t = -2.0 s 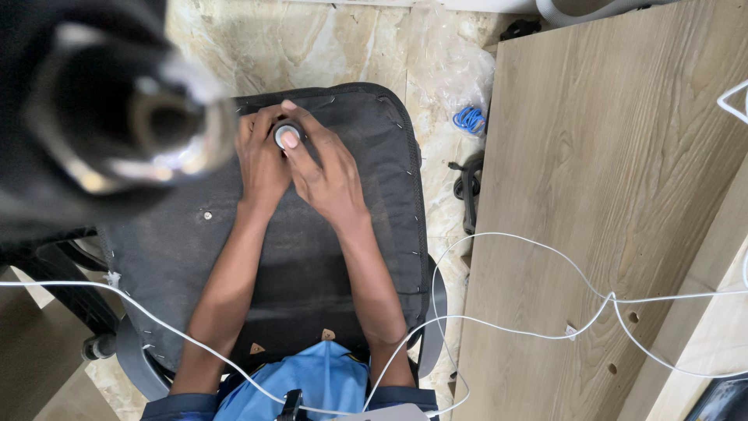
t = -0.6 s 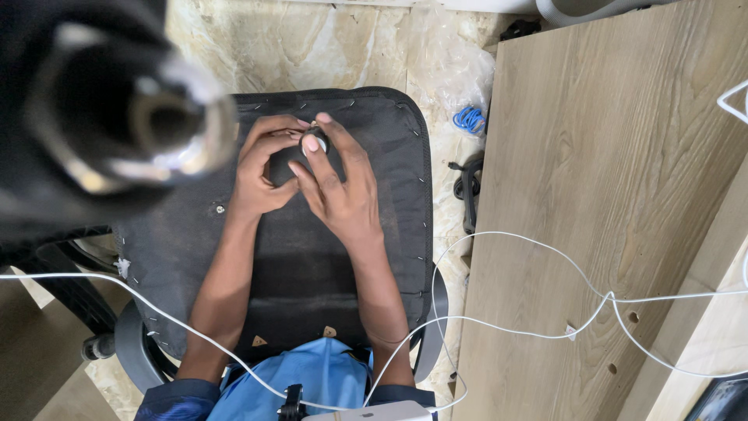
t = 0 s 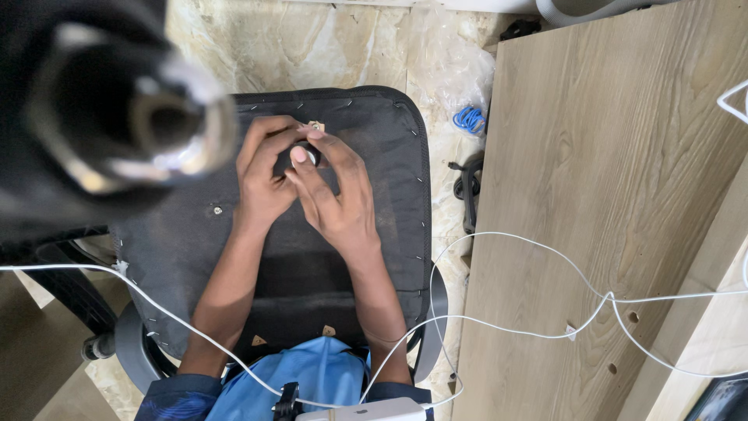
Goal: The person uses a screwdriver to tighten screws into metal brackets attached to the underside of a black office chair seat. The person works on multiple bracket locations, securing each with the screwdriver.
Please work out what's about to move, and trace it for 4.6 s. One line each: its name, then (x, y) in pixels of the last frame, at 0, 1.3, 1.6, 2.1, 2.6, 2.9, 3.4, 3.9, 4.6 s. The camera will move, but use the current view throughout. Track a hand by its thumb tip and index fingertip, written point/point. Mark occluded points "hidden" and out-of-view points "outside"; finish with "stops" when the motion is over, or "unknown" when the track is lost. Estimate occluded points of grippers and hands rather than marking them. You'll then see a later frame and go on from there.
black-handled screwdriver: (305, 150) (286, 155) (278, 149) (275, 150) (291, 151) (282, 156) (286, 162) (286, 145) (311, 150)
left hand: (314, 150)/(301, 126) (303, 149)/(289, 132) (298, 152)/(286, 131) (290, 139)/(279, 126) (306, 152)/(298, 124) (302, 148)/(294, 128) (303, 156)/(290, 135) (296, 145)/(273, 135) (323, 150)/(309, 128)
right hand: (289, 173)/(296, 152) (285, 168)/(269, 154) (283, 164)/(262, 149) (282, 169)/(261, 154) (293, 167)/(278, 154) (292, 169)/(269, 154) (294, 173)/(278, 165) (292, 160)/(278, 147) (303, 161)/(308, 150)

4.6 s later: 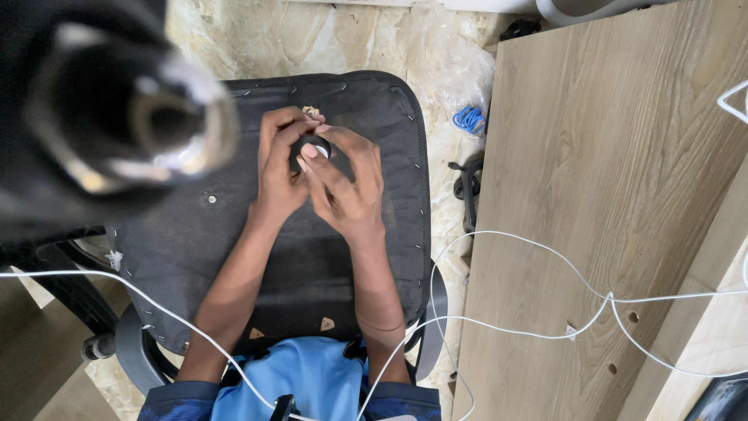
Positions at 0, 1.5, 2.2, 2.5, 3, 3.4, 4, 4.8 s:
black-handled screwdriver: (311, 147) (294, 149) (293, 152) (298, 155) (309, 157) (315, 144) (328, 136) (324, 137)
left hand: (323, 147)/(309, 125) (303, 142)/(296, 125) (314, 158)/(290, 117) (317, 147)/(305, 127) (309, 150)/(303, 121) (227, 94)/(231, 80) (260, 101)/(256, 91) (266, 104)/(263, 92)
right hand: (302, 159)/(308, 148) (300, 164)/(288, 153) (296, 170)/(285, 163) (291, 168)/(280, 161) (297, 170)/(290, 166) (310, 154)/(312, 147) (319, 142)/(330, 146) (325, 147)/(321, 145)

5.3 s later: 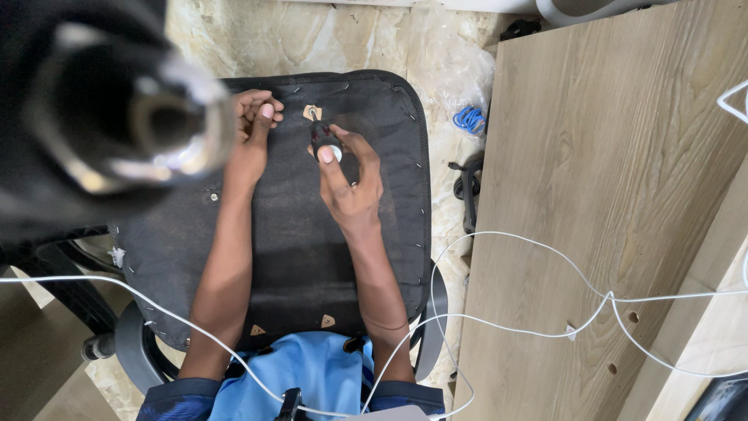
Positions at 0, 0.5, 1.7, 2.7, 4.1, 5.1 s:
black-handled screwdriver: (324, 139) (323, 139) (329, 125) (330, 136) (338, 134) (332, 138)
left hand: (269, 105)/(268, 93) (272, 108)/(271, 96) (292, 143)/(294, 135) (294, 145)/(296, 136) (291, 145)/(293, 137) (291, 148)/(289, 131)
right hand: (322, 146)/(321, 145) (319, 149)/(324, 144) (322, 140)/(335, 137) (320, 140)/(329, 143) (326, 142)/(345, 148) (320, 153)/(337, 151)

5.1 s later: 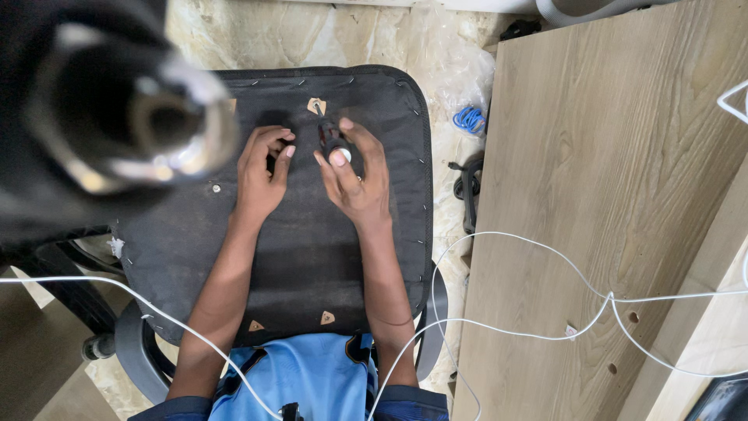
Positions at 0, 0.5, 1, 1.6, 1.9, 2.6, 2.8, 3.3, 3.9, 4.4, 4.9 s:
left hand: (290, 148)/(288, 132) (292, 148)/(290, 133) (297, 150)/(295, 137) (296, 152)/(296, 138) (296, 151)/(296, 139) (296, 151)/(298, 144) stops
right hand: (319, 153)/(336, 152) (321, 162)/(318, 165) (328, 145)/(350, 151) (324, 151)/(315, 156) (320, 150)/(322, 154) (325, 147)/(342, 147) (318, 151)/(331, 153) (329, 150)/(337, 155) (320, 154)/(329, 161) (328, 146)/(344, 148) (326, 149)/(342, 150)

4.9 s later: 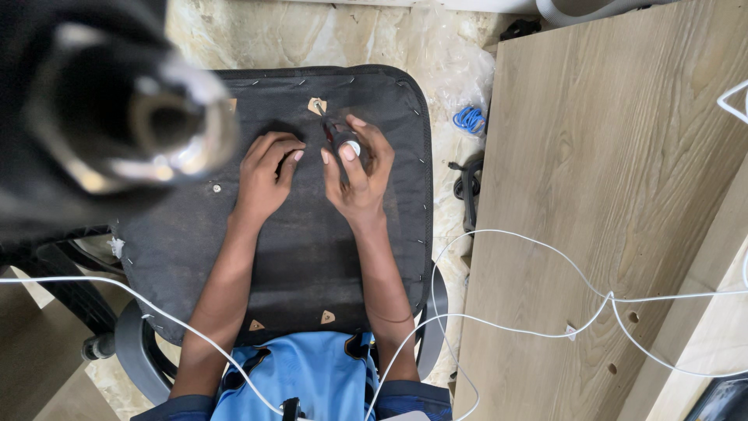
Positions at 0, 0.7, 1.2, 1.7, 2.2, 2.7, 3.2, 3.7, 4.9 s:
black-handled screwdriver: (337, 134) (328, 140) (321, 146) (320, 146) (331, 146) (319, 148) (332, 148) (334, 144) (337, 138)
left hand: (298, 152)/(300, 145) (298, 152)/(300, 146) (297, 153)/(300, 146) (293, 153)/(293, 139) (166, 142)/(201, 117) (159, 140)/(200, 107) (161, 140)/(196, 122) (228, 130)/(228, 108) (158, 133)/(200, 97)
right hand: (328, 149)/(345, 151) (325, 155)/(333, 154) (319, 155)/(317, 162) (319, 159)/(325, 163) (321, 150)/(332, 160) (313, 159)/(312, 167) (325, 152)/(329, 164) (324, 149)/(336, 162) (329, 149)/(348, 152)

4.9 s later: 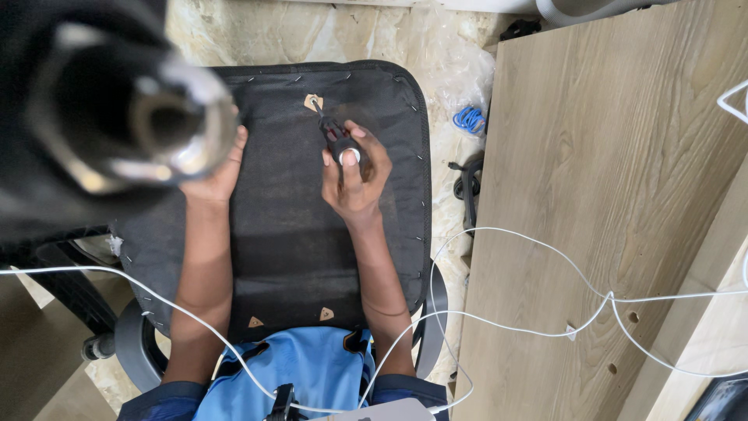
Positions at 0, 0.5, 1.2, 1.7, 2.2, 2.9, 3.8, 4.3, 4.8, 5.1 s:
black-handled screwdriver: (337, 138) (320, 140) (314, 141) (315, 143) (327, 140) (381, 140) (374, 127) (374, 119) (376, 133) (372, 149)
black office chair seat: (275, 207) (274, 206) (275, 206) (275, 204) (276, 204) (272, 206) (287, 213) (290, 203) (291, 219) (293, 228)
left hand: (160, 132)/(202, 97) (266, 133)/(258, 108) (224, 140)/(209, 117) (244, 132)/(230, 109) (269, 136)/(266, 127) (306, 113)/(306, 99) (332, 97)/(340, 88) (339, 95)/(347, 69) (337, 105)/(337, 92) (337, 114)/(344, 93)
right hand: (329, 149)/(347, 152) (320, 149)/(320, 155) (312, 151)/(305, 156) (311, 152)/(305, 155) (317, 148)/(323, 152) (401, 127)/(435, 108) (384, 94)/(391, 73) (384, 78)/(390, 58) (383, 96)/(389, 75) (373, 111)/(380, 89)

